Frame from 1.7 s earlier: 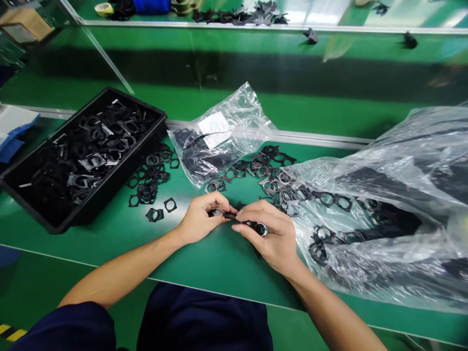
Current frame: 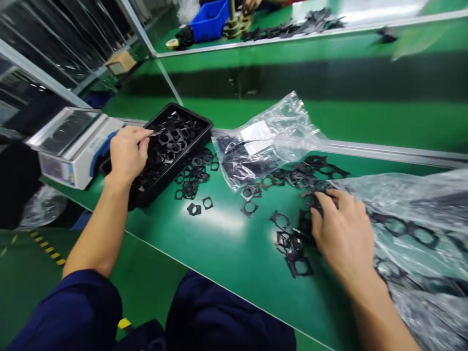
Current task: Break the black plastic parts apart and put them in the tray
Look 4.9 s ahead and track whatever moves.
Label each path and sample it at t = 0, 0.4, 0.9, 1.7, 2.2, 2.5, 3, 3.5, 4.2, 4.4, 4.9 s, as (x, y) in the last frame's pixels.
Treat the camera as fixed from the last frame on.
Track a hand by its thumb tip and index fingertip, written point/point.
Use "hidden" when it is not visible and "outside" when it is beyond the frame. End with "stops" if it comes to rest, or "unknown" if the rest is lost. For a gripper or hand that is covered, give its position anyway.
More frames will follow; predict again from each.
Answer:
black plastic square ring: (208, 203) (205, 202) (258, 195) (272, 214) (269, 209) (272, 212) (273, 209) (274, 211) (272, 214) stops
black plastic plate with hole: hidden hidden (296, 210) (281, 211) (276, 212) (277, 216) (275, 213) (275, 214) (273, 217) stops
left hand: (152, 133)/(151, 132) (210, 206)/(208, 202) (253, 194)/(256, 191) (269, 218)/(274, 217) (266, 207)/(266, 206) (269, 215)/(271, 215) (267, 208)/(264, 207) (264, 212)/(267, 207) (268, 209)/(263, 208) (266, 208)/(261, 207) (265, 209)/(264, 209)
right hand: (311, 204)/(310, 192) (300, 205)/(298, 189) (304, 209)/(294, 206) (281, 214)/(281, 202) (281, 212)/(278, 205) (281, 211)/(276, 203) (277, 217)/(277, 211) (281, 212)/(282, 216) (275, 215)/(277, 220) (274, 216)/(276, 223) (276, 216)/(279, 221)

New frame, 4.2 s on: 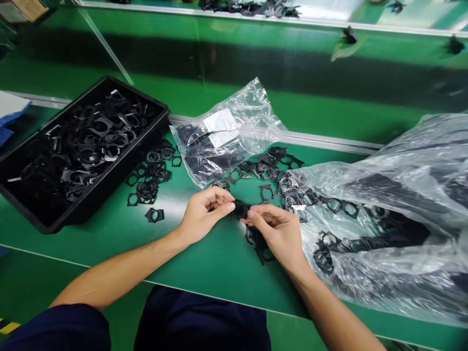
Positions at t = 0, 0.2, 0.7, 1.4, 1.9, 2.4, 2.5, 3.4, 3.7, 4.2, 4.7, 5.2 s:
left hand: (236, 204)/(231, 202) (235, 202)/(230, 201) (234, 204)/(233, 202) (232, 205)/(234, 204) (233, 207)/(236, 207) (233, 207)/(232, 206) (234, 210)/(232, 207) (232, 208)/(231, 205) (234, 210)/(233, 213) (232, 211)/(237, 210) (234, 213)/(241, 210) (233, 218)/(244, 218)

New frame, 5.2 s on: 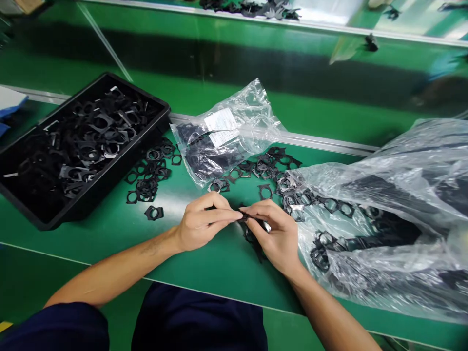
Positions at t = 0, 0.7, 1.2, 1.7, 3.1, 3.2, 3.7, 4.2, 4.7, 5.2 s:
left hand: (233, 215)/(244, 216) (241, 211)/(236, 207) (241, 219)/(238, 216) (242, 211)/(237, 211) (238, 210)/(236, 205) (240, 210)/(235, 205) (238, 206)/(235, 205) (241, 211)/(238, 210) (235, 216)/(237, 211) (240, 206)/(236, 206)
right hand: (245, 214)/(243, 214) (244, 210)/(244, 214) (243, 211)/(252, 218) (246, 207)/(249, 214) (240, 216)/(240, 218) (241, 215)/(239, 220) (242, 210)/(246, 223) (240, 212)/(244, 228) (239, 215)/(243, 229) (240, 210)/(243, 225)

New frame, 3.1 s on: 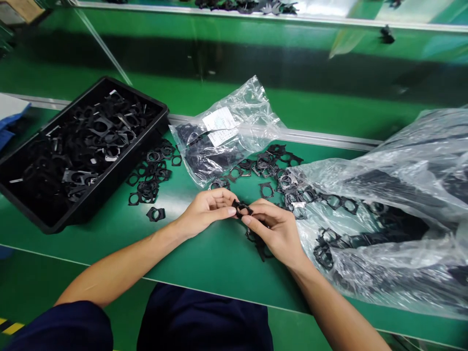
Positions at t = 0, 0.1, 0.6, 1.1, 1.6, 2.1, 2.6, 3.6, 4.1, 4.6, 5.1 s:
black plastic square ring: (242, 210) (243, 210) (242, 211) (243, 212) (243, 215) (243, 210) (243, 212) (240, 206) (239, 209) (244, 210) (213, 175)
black plastic plate with hole: (244, 211) (244, 211) (243, 212) (245, 213) (245, 216) (244, 211) (244, 213) (241, 207) (240, 210) (246, 211) (215, 176)
left hand: (240, 209)/(238, 203) (242, 209)/(237, 204) (240, 205)/(237, 204) (243, 210)/(240, 209) (237, 214)/(239, 210) (242, 205)/(238, 205) (241, 207)/(241, 206) (239, 201)/(233, 200) (241, 207)/(236, 203) (237, 211)/(243, 206) (210, 177)/(218, 177)
right hand: (242, 214)/(242, 217) (243, 214)/(241, 219) (244, 209)/(249, 222) (243, 211)/(246, 227) (241, 214)/(245, 228) (242, 209)/(246, 223) (244, 213)/(246, 208) (256, 201)/(251, 199) (243, 217)/(242, 208) (250, 213)/(245, 210) (261, 199)/(253, 197)

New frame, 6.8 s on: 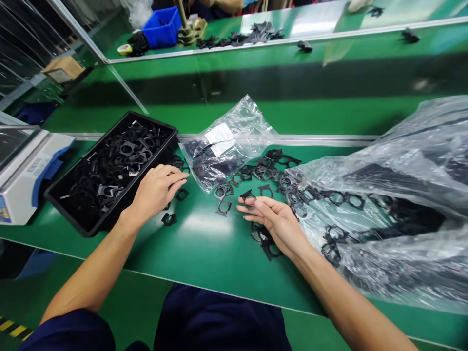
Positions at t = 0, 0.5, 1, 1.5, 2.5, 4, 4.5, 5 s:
black plastic frame piece: (248, 199) (238, 211) (241, 204) (241, 202) (238, 206) (241, 209) stops
left hand: (186, 179)/(190, 177) (235, 201)/(240, 206) (234, 205)/(238, 190) (229, 200)/(239, 197) (234, 201)/(234, 201) (236, 203)/(236, 205) (232, 202)/(237, 202) (234, 206)/(235, 207)
right hand: (253, 197)/(245, 200) (235, 217)/(237, 214) (241, 205)/(246, 200) (243, 203)/(252, 205) (237, 211)/(247, 212) (244, 208)/(245, 213) (249, 202)/(249, 201) (247, 210)/(246, 211)

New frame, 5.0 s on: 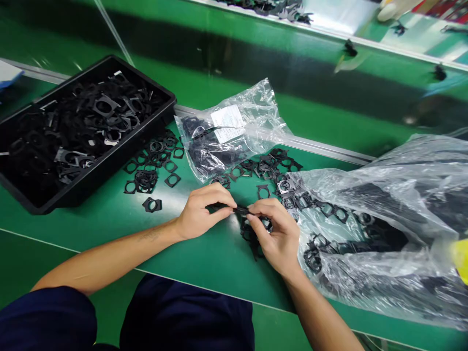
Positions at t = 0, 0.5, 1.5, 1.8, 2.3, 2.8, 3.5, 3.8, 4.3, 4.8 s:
left hand: (236, 206)/(236, 208) (240, 205)/(237, 204) (243, 208)/(239, 203) (236, 206)/(235, 203) (240, 203)/(232, 198) (242, 202)/(237, 201) (241, 207)/(239, 204) (242, 209)/(243, 207) (242, 214)/(241, 212) (243, 208)/(243, 205)
right hand: (248, 213)/(247, 214) (246, 209)/(247, 209) (249, 206)/(251, 209) (247, 206)/(244, 206) (239, 212)/(239, 205) (243, 210)/(241, 213) (246, 210)/(244, 218) (245, 210)/(244, 219) (247, 207)/(243, 212) (241, 211)/(243, 212)

